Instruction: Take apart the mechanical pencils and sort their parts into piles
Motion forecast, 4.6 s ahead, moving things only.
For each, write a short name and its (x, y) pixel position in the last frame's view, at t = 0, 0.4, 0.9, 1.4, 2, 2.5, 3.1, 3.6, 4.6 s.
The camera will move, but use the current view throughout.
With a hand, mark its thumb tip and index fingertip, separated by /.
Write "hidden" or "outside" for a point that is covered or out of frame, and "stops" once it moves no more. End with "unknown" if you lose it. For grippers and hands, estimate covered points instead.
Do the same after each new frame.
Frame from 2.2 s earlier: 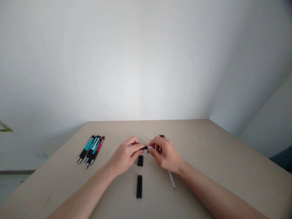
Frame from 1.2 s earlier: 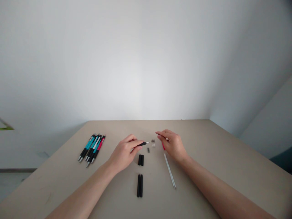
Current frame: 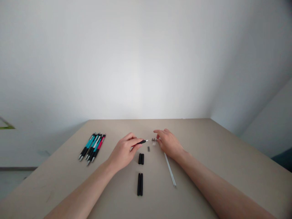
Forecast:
short black rubber grip: (142, 142) (142, 142) (143, 143) (143, 144) (145, 145) (147, 142) (151, 140) (154, 138) (145, 145)
long black barrel tube: hidden hidden hidden hidden hidden (143, 144) (145, 143) (145, 141) (140, 138)
left hand: (140, 144)/(145, 141) (140, 144)/(145, 141) (140, 144)/(145, 141) (142, 146)/(146, 144) (143, 148)/(145, 150) (141, 145)/(141, 152) (142, 147)/(143, 147) (141, 144)/(141, 148) (142, 142)/(140, 147)
right hand: (160, 139)/(154, 132) (159, 139)/(153, 133) (158, 138)/(153, 134) (149, 144)/(149, 148) (147, 143)/(152, 151) (148, 143)/(146, 145) (150, 143)/(148, 143) (155, 140)/(152, 139) (147, 151)/(145, 144)

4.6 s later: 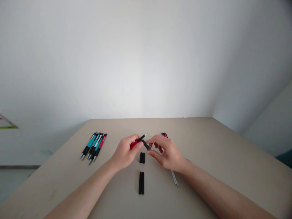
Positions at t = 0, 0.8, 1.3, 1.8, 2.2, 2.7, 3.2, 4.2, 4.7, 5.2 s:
red pen barrel: (134, 144) (135, 145) (134, 143) (133, 143) (134, 144) (138, 148) stops
short black rubber grip: (146, 145) (146, 148) (148, 158) (146, 159) stops
long black barrel tube: (141, 138) (142, 139) (140, 138) (140, 138) (142, 139) (146, 145) (146, 148) stops
left hand: (143, 143)/(141, 147) (144, 143)/(144, 147) (143, 141)/(138, 149) (142, 142)/(138, 149) (143, 142)/(138, 150) (145, 147)/(140, 155) (147, 150)/(143, 158) (146, 150)/(144, 154) (146, 150)/(144, 157) (146, 149)/(144, 157)
right hand: (148, 151)/(146, 145) (148, 156)/(147, 144) (148, 167)/(148, 154) (149, 164)/(148, 154) (149, 164)/(148, 156) (151, 148)/(152, 150) (150, 146)/(155, 154) stops

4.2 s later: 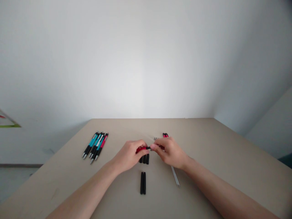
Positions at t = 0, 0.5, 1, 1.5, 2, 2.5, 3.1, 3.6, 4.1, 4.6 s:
red pen barrel: (141, 149) (140, 150) (140, 149) (141, 149) (140, 148) (141, 149) (140, 148) (140, 148) (137, 146) (136, 145)
long black barrel tube: (149, 148) (149, 148) (150, 148) (150, 147) (150, 147) (150, 147) (151, 146) (152, 145) (155, 140) (156, 140)
left hand: (148, 150)/(146, 154) (148, 150)/(146, 157) (148, 149)/(146, 157) (148, 148)/(146, 156) (148, 149)/(145, 155) (147, 150)/(144, 155) (147, 149)/(144, 155) (146, 149)/(144, 155) (142, 144)/(143, 150) (143, 146)/(141, 150)
right hand: (152, 146)/(155, 153) (152, 146)/(157, 153) (152, 145)/(157, 153) (153, 144)/(157, 152) (152, 146)/(156, 151) (154, 145)/(156, 152) (153, 146)/(155, 150) (156, 145)/(155, 147) (158, 142)/(157, 142) (159, 140)/(159, 143)

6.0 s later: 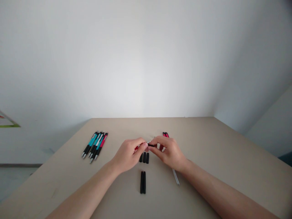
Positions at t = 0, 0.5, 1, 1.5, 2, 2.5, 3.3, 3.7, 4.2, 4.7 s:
red pen barrel: (137, 148) (133, 144) (132, 144) (133, 144) (133, 143) (133, 143) (133, 143) (133, 144) (133, 143) (137, 149)
long black barrel tube: (153, 145) (151, 160) (153, 180) (152, 181) (150, 182) (150, 184) (148, 183) stops
small metal spring: (145, 137) (143, 135) (143, 134) (143, 134) (143, 134) (143, 134) (143, 134) (143, 134) (143, 134) (150, 145)
thin white refill: (142, 138) (141, 136) (140, 136) (141, 136) (140, 136) (141, 136) (141, 136) (141, 136) (141, 136) (147, 146)
left hand: (146, 145)/(146, 152) (141, 138)/(139, 148) (140, 138)/(139, 148) (140, 138)/(139, 148) (141, 138)/(139, 148) (140, 138)/(139, 147) (141, 138)/(140, 146) (140, 138)/(140, 146) (140, 139)/(140, 147) (146, 147)/(142, 157)
right hand: (150, 147)/(149, 147) (153, 160)/(151, 162) (158, 179)/(151, 180) (160, 176)/(150, 181) (157, 178)/(148, 182) (155, 178)/(148, 186) (155, 177)/(147, 173) (154, 177)/(146, 171) (153, 177)/(146, 171) (150, 147)/(150, 147)

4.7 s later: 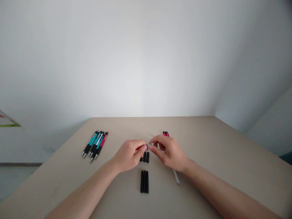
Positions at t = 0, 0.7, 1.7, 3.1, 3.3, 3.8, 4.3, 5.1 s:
thin white refill: (147, 145) (144, 139) (144, 139) (144, 139) (144, 139) (144, 139) (145, 139) (152, 139)
left hand: (147, 146)/(143, 156) (142, 142)/(143, 149) (142, 142)/(143, 149) (141, 142)/(143, 148) (141, 142)/(143, 148) (141, 141)/(143, 148) (142, 142)/(142, 149) (144, 144)/(143, 153)
right hand: (151, 147)/(150, 146) (157, 144)/(156, 146) (158, 149)/(156, 150) (157, 149)/(154, 148) (156, 148)/(153, 147) (156, 149)/(153, 146) (156, 146)/(152, 143) (161, 133)/(163, 140)

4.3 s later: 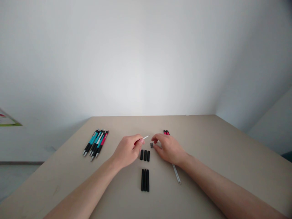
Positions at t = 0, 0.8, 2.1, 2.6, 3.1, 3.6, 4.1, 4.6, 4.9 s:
thin white refill: (145, 137) (153, 137) (170, 154) (179, 158) (179, 162) (180, 165) (179, 167) (177, 166) (176, 166)
right hand: (157, 145)/(152, 141) (161, 131)/(164, 138) (169, 154)/(168, 150) (176, 159)/(181, 159) (176, 162)/(186, 163) (180, 166)/(190, 165) (181, 169)/(191, 167) (180, 168)/(190, 167) (179, 168)/(189, 167)

